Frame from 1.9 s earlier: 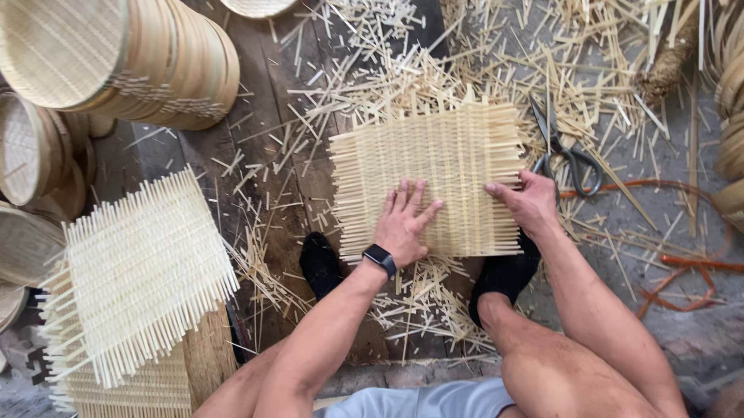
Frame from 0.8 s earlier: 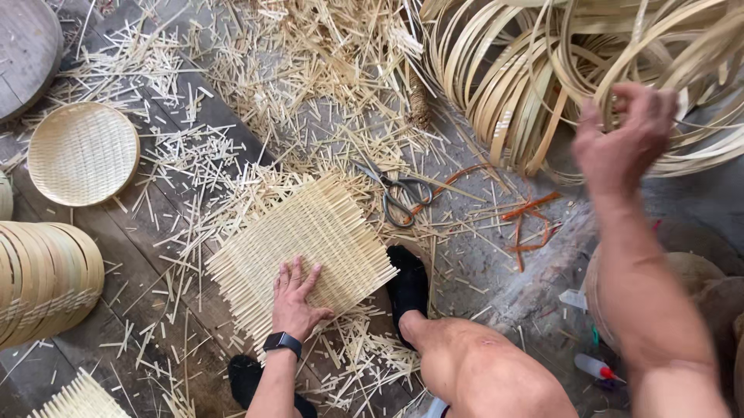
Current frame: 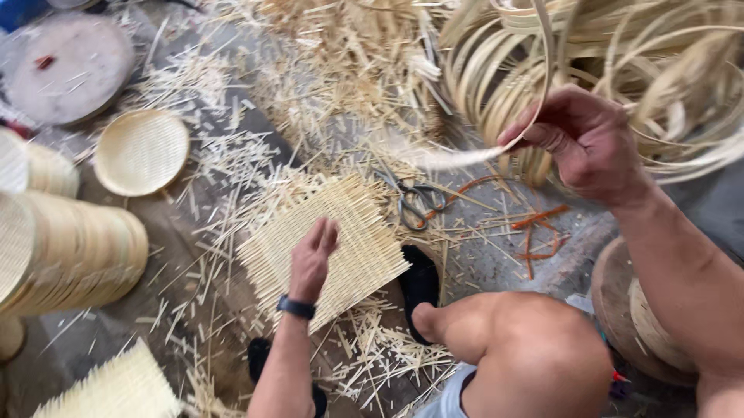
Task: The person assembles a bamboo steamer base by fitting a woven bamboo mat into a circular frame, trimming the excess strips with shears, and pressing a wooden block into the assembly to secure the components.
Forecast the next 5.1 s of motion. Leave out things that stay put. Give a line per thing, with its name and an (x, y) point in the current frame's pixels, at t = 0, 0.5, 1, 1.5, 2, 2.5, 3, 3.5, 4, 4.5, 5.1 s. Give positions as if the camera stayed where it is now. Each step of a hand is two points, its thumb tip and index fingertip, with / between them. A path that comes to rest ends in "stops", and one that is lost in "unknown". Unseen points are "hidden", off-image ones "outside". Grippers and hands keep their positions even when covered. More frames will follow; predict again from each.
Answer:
circular bamboo hoop: (471, 75) (304, 185) (392, 315) (362, 303) (339, 280) (293, 258) (300, 257) (295, 246) (299, 237) (317, 243) (327, 248)
left hand: (330, 228)/(324, 214) (217, 250)/(234, 229) (252, 243)/(310, 250) (245, 250)/(283, 289) (244, 251)/(292, 266) (193, 271)/(209, 291) (208, 269)/(223, 286) (212, 275)/(227, 288) (222, 277)/(241, 289) (263, 267)/(260, 265) (283, 274)/(274, 274)
right hand: (525, 133)/(519, 128) (374, 232)/(343, 213) (315, 253)/(301, 251) (289, 277)/(285, 272) (280, 268)/(274, 250) (320, 180)/(318, 199) (333, 177)/(354, 200) (340, 169)/(356, 198) (354, 174)/(364, 205) (355, 212)/(353, 203) (365, 221)/(368, 211)

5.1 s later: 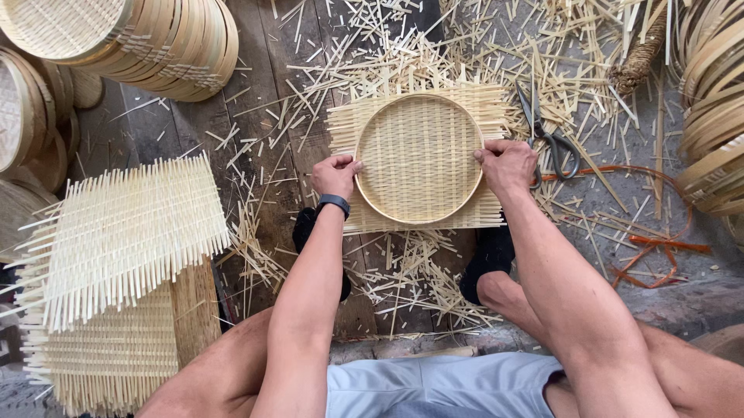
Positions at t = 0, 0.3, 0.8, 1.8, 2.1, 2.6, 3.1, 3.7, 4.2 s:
left hand: (359, 162)/(349, 157) (357, 160)/(350, 156) (359, 163)/(351, 160) (408, 97)/(409, 91) (405, 97)/(407, 95) (405, 95)/(400, 102) (408, 102)/(398, 112) (410, 97)/(400, 109) (410, 95)/(404, 104)
right hand: (478, 152)/(487, 143) (481, 149)/(486, 140) (478, 150)/(487, 141) (400, 212)/(389, 174) (399, 183)/(397, 161) (426, 92)/(426, 95) (444, 95)/(455, 119) (446, 96)/(453, 124) (444, 97)/(453, 107)

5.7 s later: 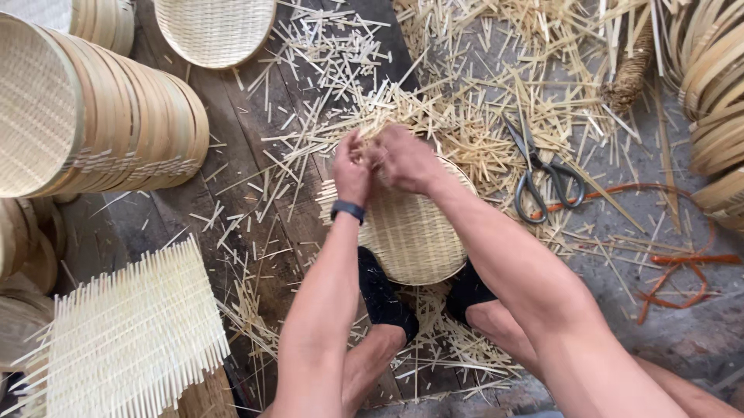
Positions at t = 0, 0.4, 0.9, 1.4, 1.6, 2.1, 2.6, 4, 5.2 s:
woven bamboo mat: (415, 217) (415, 220) (416, 217) (419, 218) (424, 217) (440, 210) (405, 239) (413, 237) (416, 255)
circular bamboo hoop: (415, 218) (415, 221) (416, 217) (419, 218) (424, 217) (440, 210) (407, 241) (413, 241) (416, 253)
large metal shears: (538, 168) (538, 168) (538, 168) (538, 168) (538, 168) (538, 168) (546, 173) (519, 227) (489, 204)
round wooden mold with block: hidden hidden hidden hidden hidden hidden (403, 238) (413, 240) (416, 254)
left hand: (371, 146)/(356, 135) (347, 204)/(347, 212) (346, 208)/(343, 215) (349, 214)/(354, 224) (349, 206)/(343, 209) (424, 189)/(414, 175) (398, 300)/(399, 289) (445, 263)/(398, 209) (438, 284)/(427, 218)
right hand: (378, 154)/(385, 148) (350, 190)/(382, 183) (347, 201)/(356, 185) (342, 199)/(365, 199) (343, 188)/(357, 183) (725, 236)/(736, 228) (541, 207)/(568, 181) (508, 240)/(532, 226) (509, 203)/(515, 194)

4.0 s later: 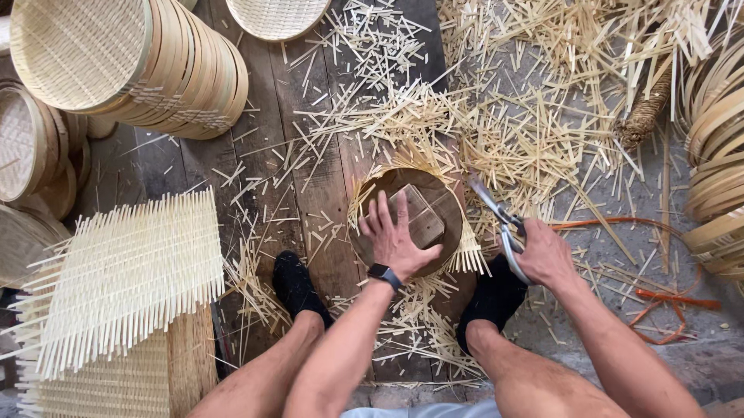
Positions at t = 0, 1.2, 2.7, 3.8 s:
woven bamboo mat: (412, 218) (411, 236) (407, 233) (406, 239)
circular bamboo hoop: (410, 222) (411, 234) (408, 234) (409, 241)
large metal shears: (508, 223) (486, 204) (476, 203) (476, 211)
round wooden mold with block: (410, 221) (411, 235) (407, 232) (407, 240)
left hand: (435, 249)/(403, 188) (426, 269)/(428, 202) (446, 236)/(390, 198) (429, 276)/(430, 216)
right hand: (497, 239)/(522, 232) (506, 210)/(513, 204) (489, 216)/(508, 200) (487, 225)/(505, 209)

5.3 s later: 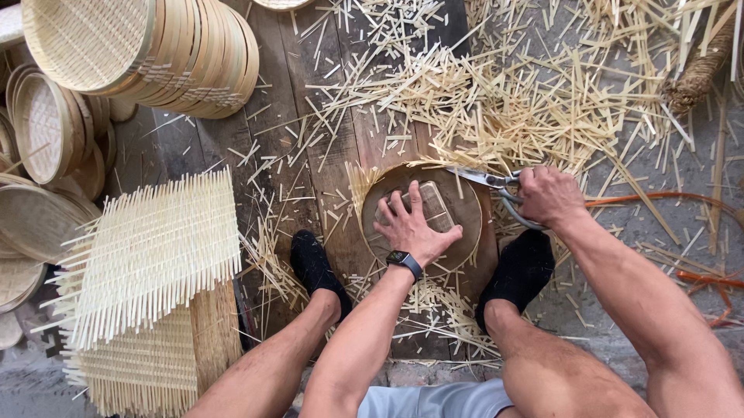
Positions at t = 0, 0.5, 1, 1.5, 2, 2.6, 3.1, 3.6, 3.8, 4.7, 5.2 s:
circular bamboo hoop: (421, 221) (420, 222) (423, 226) (427, 228) (423, 227) (423, 230) (421, 230) (421, 231) (421, 232) stops
large metal shears: (500, 183) (497, 184) (493, 184) (488, 189) (481, 184) (486, 190) (482, 188) (558, 160) (567, 157) stops
round wooden mold with block: (420, 217) (419, 220) (423, 223) (428, 227) (424, 227) (424, 229) (422, 230) (420, 235) stops
left hand: (459, 234)/(413, 182) (452, 253)/(431, 189) (456, 239)/(403, 183) (445, 265)/(432, 189) (428, 271)/(450, 201) (450, 258)/(432, 193) (437, 266)/(442, 201) (434, 188)/(419, 159) (443, 195)/(437, 174) (381, 201)/(377, 192) (377, 194)/(367, 192)
right hand: (517, 188)/(534, 183) (509, 197)/(530, 181) (501, 199)/(525, 173) (501, 201)/(518, 177) (502, 198)/(517, 179) (511, 197)/(522, 180) (503, 195)/(518, 188) (553, 191)/(587, 166) (480, 215)/(488, 208) (467, 230)/(484, 230) (467, 232)/(485, 233)

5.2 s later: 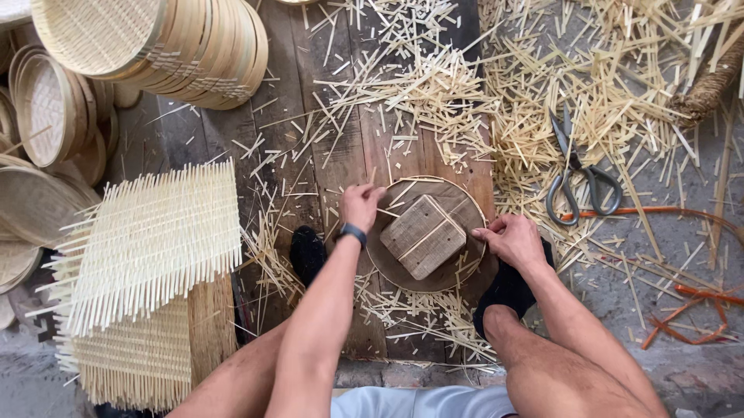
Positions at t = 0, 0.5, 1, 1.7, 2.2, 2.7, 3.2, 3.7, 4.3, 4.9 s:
woven bamboo mat: hidden hidden hidden hidden hidden hidden (450, 194) (448, 192) (448, 192) (430, 181)
circular bamboo hoop: (425, 236) (430, 226) (440, 208) (432, 173) (459, 191) (472, 165) (450, 194) (448, 192) (448, 192) (432, 176)
round wooden mold with block: (424, 237) (429, 225) (438, 206) (445, 185) (461, 207) (475, 140) hidden hidden hidden (438, 155)
left hand: (384, 189)/(374, 187) (384, 235)/(383, 241) (413, 249)/(413, 247) (382, 213)/(380, 183) (452, 195)/(449, 173) (443, 183)/(438, 128) (442, 154)/(427, 132) (444, 166)/(430, 126) (444, 162)/(422, 119) (353, 136)/(371, 130)
right hand: (474, 232)/(492, 234) (482, 229)/(496, 229) (485, 229)/(483, 234) (481, 200)/(521, 137) (472, 196)/(482, 164) (484, 213)/(519, 160) (477, 177)/(495, 155) (450, 176)/(472, 149) (446, 175)/(477, 128) (481, 211)/(485, 187)

